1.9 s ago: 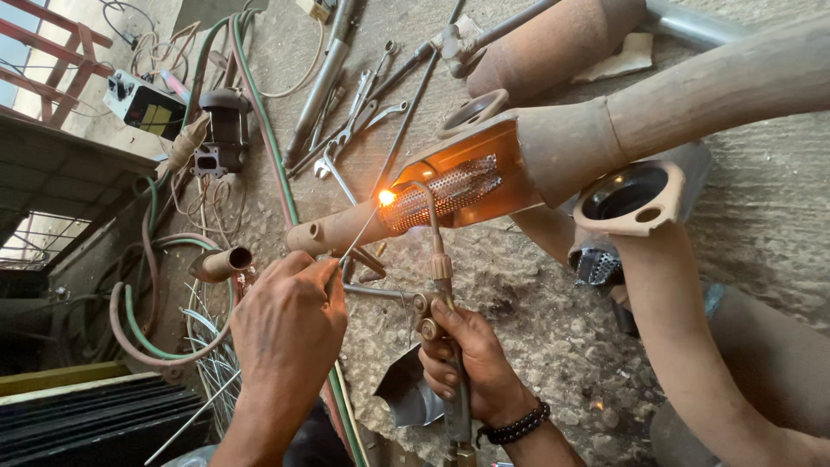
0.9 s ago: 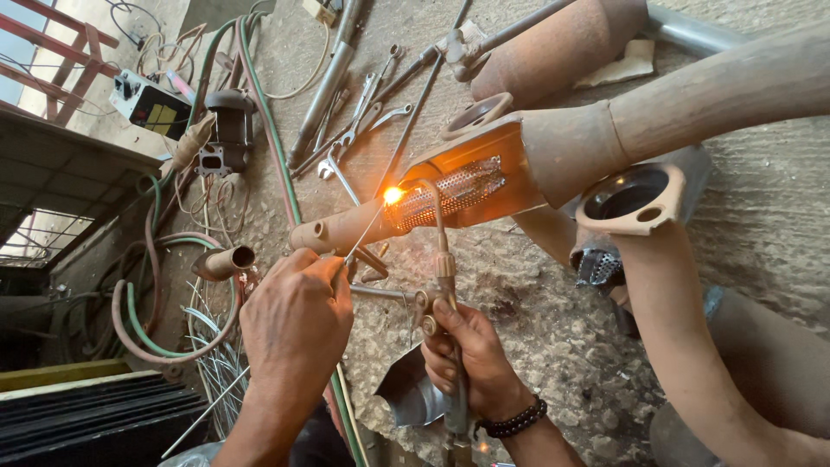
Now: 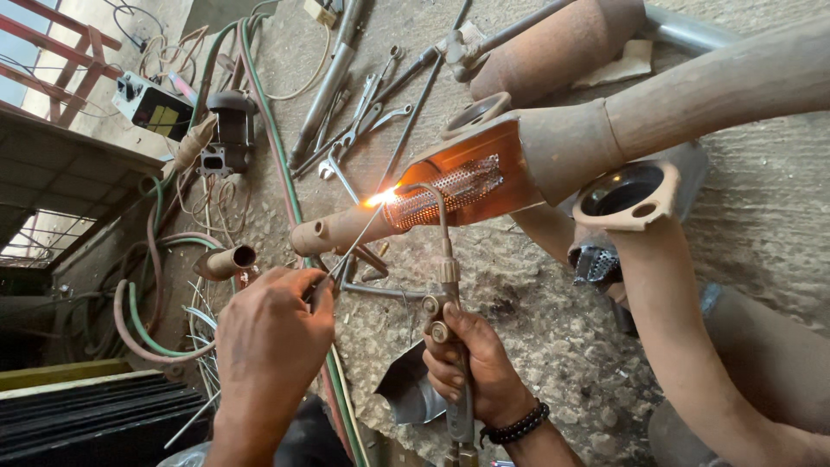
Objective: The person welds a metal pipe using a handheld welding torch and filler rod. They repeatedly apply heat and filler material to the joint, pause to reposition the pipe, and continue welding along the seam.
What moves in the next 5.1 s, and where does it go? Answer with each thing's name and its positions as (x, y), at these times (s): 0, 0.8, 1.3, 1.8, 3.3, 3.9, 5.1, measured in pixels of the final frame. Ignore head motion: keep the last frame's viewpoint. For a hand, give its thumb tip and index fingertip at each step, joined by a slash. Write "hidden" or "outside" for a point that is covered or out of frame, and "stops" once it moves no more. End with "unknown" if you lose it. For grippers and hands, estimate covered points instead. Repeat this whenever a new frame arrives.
left hand: (328, 290)/(324, 284) (323, 279)/(324, 294) (319, 277)/(315, 304) (324, 271)/(323, 286) (320, 276)/(325, 274) (333, 270)/(333, 262) (336, 272)/(338, 273)
right hand: (448, 308)/(440, 341) (444, 308)/(430, 332) (445, 306)/(438, 335) (444, 305)/(439, 337) (460, 295)/(456, 330) (445, 290)/(449, 325) (450, 287)/(447, 327)

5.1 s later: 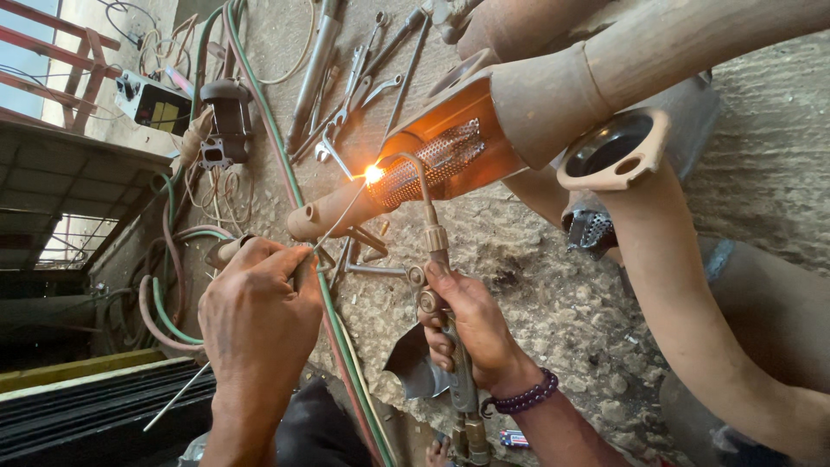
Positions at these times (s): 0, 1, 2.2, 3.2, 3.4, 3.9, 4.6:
left hand: (308, 258)/(312, 259) (304, 256)/(308, 252) (302, 261)/(308, 265) (300, 252)/(312, 259) (304, 246)/(311, 251) stops
right hand: (431, 265)/(431, 306) (430, 281)/(416, 296) (429, 281)/(420, 298) (430, 280)/(429, 300) stops

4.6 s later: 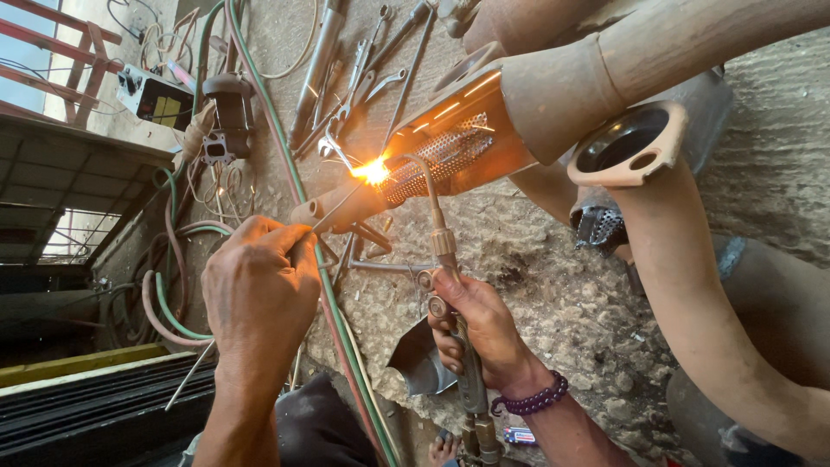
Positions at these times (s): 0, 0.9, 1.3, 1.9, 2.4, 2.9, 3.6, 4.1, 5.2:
left hand: (304, 239)/(313, 246) (312, 234)/(319, 246) (313, 236)/(320, 237) (316, 231)/(322, 230) (316, 235)/(321, 246) (322, 229)/(320, 253) (324, 229)/(320, 242) (324, 234)/(320, 244) (318, 243)/(326, 246)
right hand: (441, 276)/(437, 300) (440, 272)/(435, 302) (438, 275)/(436, 301) (436, 277)/(438, 303) (434, 274)/(419, 286) stops

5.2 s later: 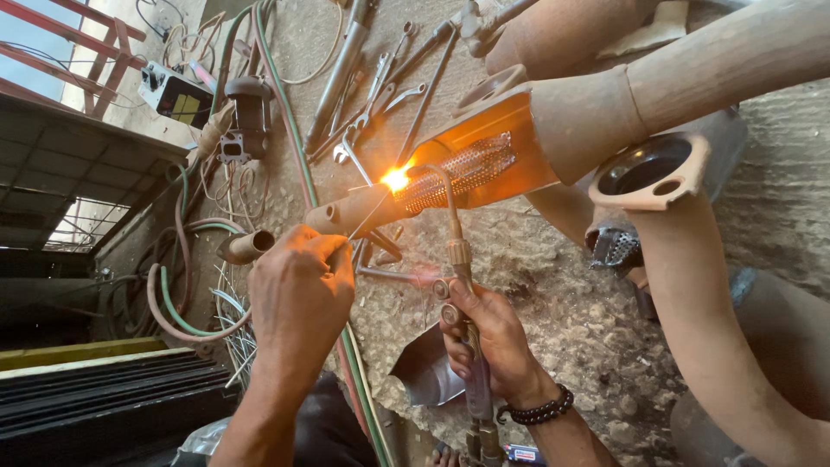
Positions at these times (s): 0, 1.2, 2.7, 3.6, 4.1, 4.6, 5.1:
left hand: (342, 246)/(349, 249) (352, 237)/(350, 253) (344, 232)/(349, 234) (347, 225)/(350, 234) (341, 238)/(345, 238) (327, 253)/(333, 251) (325, 256)/(332, 255)
right hand: (455, 285)/(440, 298) (445, 285)/(423, 287) (452, 283)/(433, 287) stops

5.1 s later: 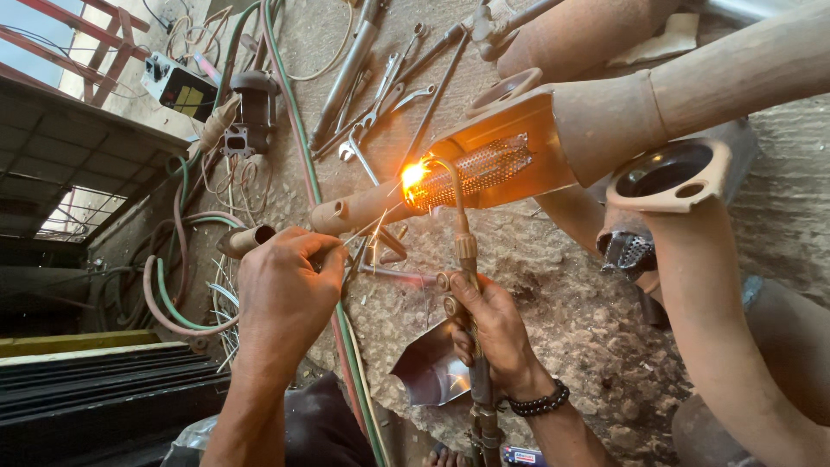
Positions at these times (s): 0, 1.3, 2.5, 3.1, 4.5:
gas welding torch: (469, 279) (493, 311) (482, 300) (490, 304) (502, 284)
thin metal filler rod: (323, 257) (330, 270) (345, 299) (322, 293) (376, 343)
L-shaped socket wrench: (406, 276) (406, 276) (406, 276) (406, 276) (382, 280)
left hand: (337, 249)/(344, 249) (332, 279)/(337, 266) (347, 304)/(351, 293) (324, 297)/(328, 287) (377, 348)/(382, 349)
right hand: (459, 280)/(445, 284) (477, 344)/(473, 300) (487, 285)/(476, 318) (503, 293)/(482, 322) (452, 283)/(446, 273)

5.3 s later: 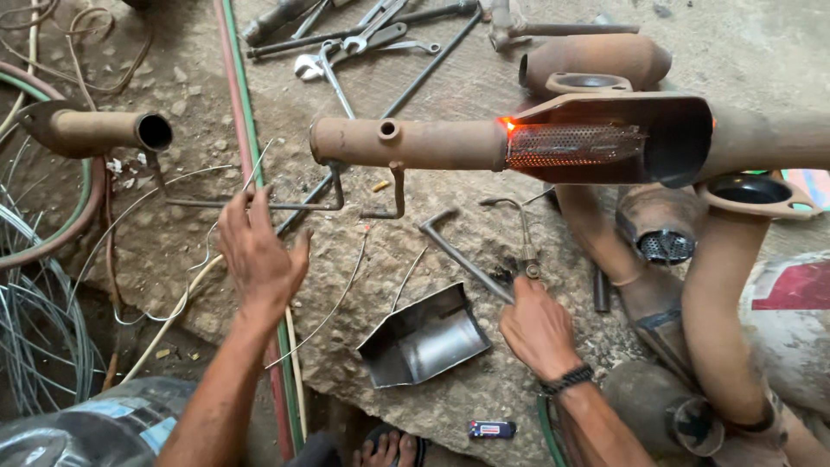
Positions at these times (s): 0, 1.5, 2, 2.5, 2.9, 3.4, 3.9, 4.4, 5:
L-shaped socket wrench: (469, 266) (606, 235) (573, 236) (605, 225) (604, 222) (598, 234) (582, 261) (508, 280) (501, 288)
left hand: (302, 231)/(269, 188) (347, 208)/(331, 218) (347, 209)/(330, 220) (348, 210)/(336, 215) (348, 208)/(334, 217) (347, 209)/(336, 214) (347, 211)/(332, 211) (306, 239)/(307, 228) (340, 313)/(340, 313)
right hand: (510, 312)/(517, 305) (570, 301)/(541, 318) (547, 309)/(522, 324) (562, 295)/(547, 322) (566, 285)/(543, 305) (564, 295)/(544, 316) (550, 320)/(532, 346) (528, 330)/(538, 318) (534, 311)/(551, 296)

